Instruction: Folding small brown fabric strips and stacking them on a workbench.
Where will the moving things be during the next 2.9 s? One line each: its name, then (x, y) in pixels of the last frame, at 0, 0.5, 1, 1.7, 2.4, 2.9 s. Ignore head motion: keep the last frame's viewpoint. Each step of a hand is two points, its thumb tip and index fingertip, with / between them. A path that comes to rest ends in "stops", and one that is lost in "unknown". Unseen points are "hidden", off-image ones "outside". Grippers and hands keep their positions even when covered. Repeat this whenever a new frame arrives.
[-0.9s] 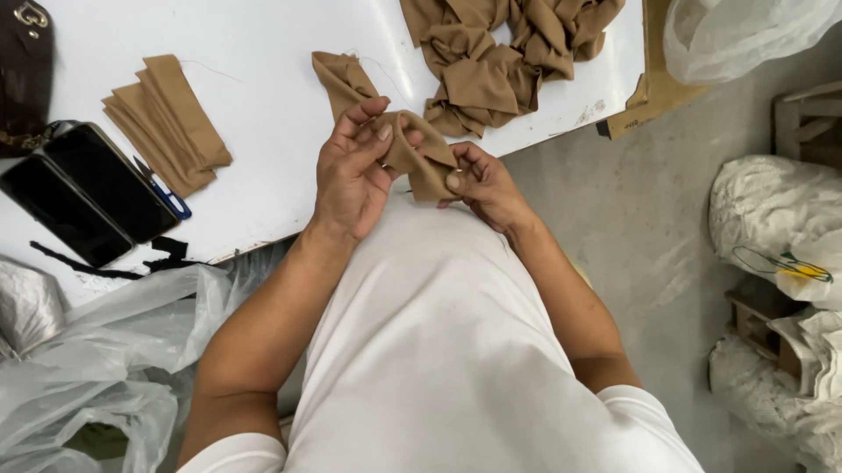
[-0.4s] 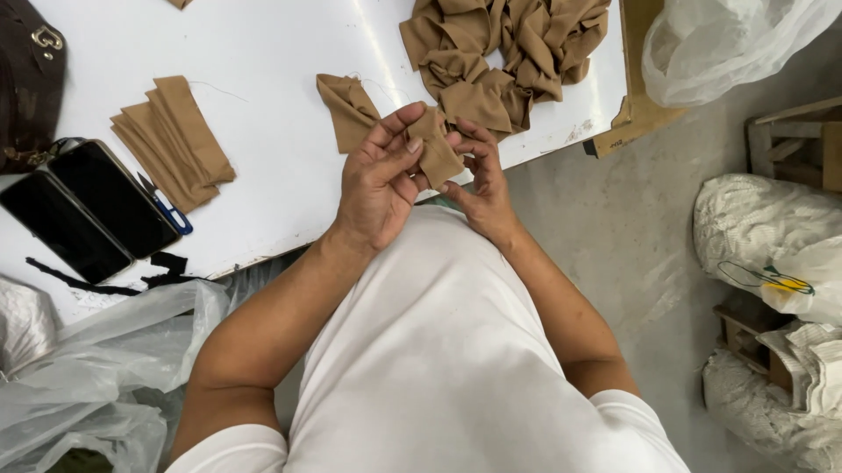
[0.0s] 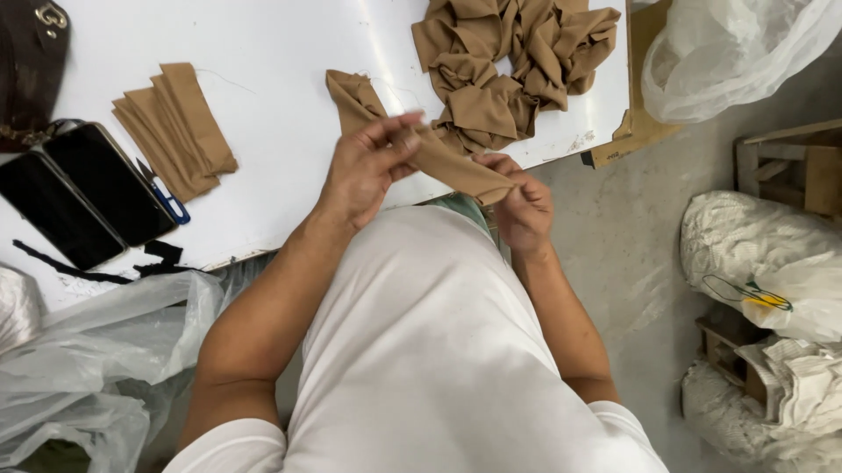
brown fabric strip: (455, 166) (449, 202) (457, 178) (376, 190) (272, 138) (230, 122)
left hand: (418, 137)/(419, 113) (413, 164)/(404, 172) (400, 164)/(395, 142) (297, 190)/(303, 191) (261, 170)/(253, 185) (232, 163)/(224, 176)
right hand: (509, 187)/(491, 193) (506, 184)/(494, 192) (534, 195)/(518, 195) (448, 180)/(427, 165) (305, 100)/(294, 96) (240, 69)/(237, 75)

